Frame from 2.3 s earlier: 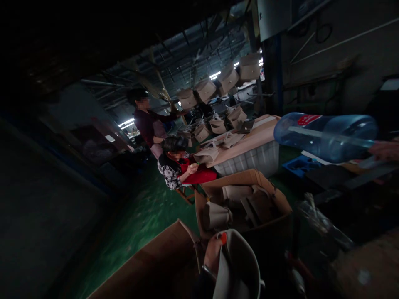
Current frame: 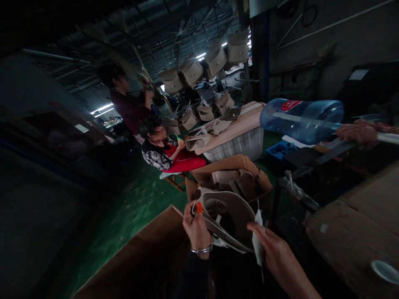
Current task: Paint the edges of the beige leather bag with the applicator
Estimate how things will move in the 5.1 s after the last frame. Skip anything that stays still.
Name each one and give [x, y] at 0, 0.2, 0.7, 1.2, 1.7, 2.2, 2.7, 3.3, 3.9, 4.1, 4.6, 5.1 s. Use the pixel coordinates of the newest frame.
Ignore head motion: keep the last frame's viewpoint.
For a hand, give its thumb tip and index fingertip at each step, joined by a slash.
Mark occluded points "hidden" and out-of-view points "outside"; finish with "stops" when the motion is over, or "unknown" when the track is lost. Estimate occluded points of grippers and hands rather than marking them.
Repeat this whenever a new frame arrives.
beige leather bag: [228, 221] [232, 225] [234, 238] [240, 224] [259, 286] [256, 277] [258, 281] [243, 260] outside outside outside outside
white edge paint applicator: [258, 239] [268, 233] [270, 244] [283, 241] [279, 229] [282, 224] [279, 223] [382, 281] outside outside outside outside
left hand: [200, 203]/[199, 205] [204, 216]/[202, 217] [205, 234]/[200, 224] [218, 204]/[220, 199] [226, 234]/[226, 241] [262, 233]/[267, 223] [263, 227]/[263, 223] [245, 202]/[242, 198] [346, 284]/[344, 281] [348, 279]/[343, 274] [352, 281]/[348, 275] [369, 295]/[364, 290]
right hand: [267, 244]/[247, 228] [277, 246]/[254, 224] [266, 244]/[261, 237] [280, 243]/[271, 234] [268, 227]/[270, 224] [268, 224]/[272, 219] [264, 220]/[270, 216] [359, 272]/[342, 236] outside outside outside outside

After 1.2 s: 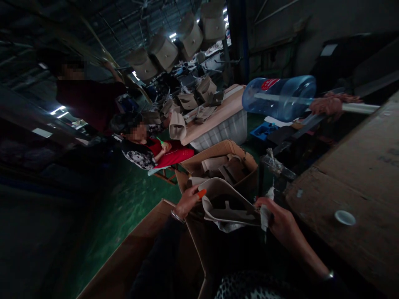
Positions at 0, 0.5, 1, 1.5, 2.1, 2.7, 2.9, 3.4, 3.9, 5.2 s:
beige leather bag: [228, 205] [247, 256] [245, 248] [247, 251] [232, 236] [290, 261] [289, 257] [291, 261] [299, 270] [307, 284]
white edge paint applicator: [266, 213] [262, 203] [264, 198] [262, 198] [342, 228] outside outside outside outside outside
left hand: [206, 191]/[208, 186] [214, 217]/[216, 224] [248, 210]/[252, 200] [249, 204]/[249, 200] [230, 184]/[228, 182] [316, 236]/[315, 234] [317, 232]/[314, 228] [321, 232]/[318, 228] [333, 240]/[329, 237] [338, 256]/[334, 254]
right hand: [264, 215]/[256, 208] [252, 203]/[254, 200] [252, 201]/[256, 195] [249, 198]/[254, 193] [326, 225]/[313, 198] [389, 242]/[398, 239] [375, 241]/[383, 235] [375, 241]/[376, 233] outside outside/[392, 248]

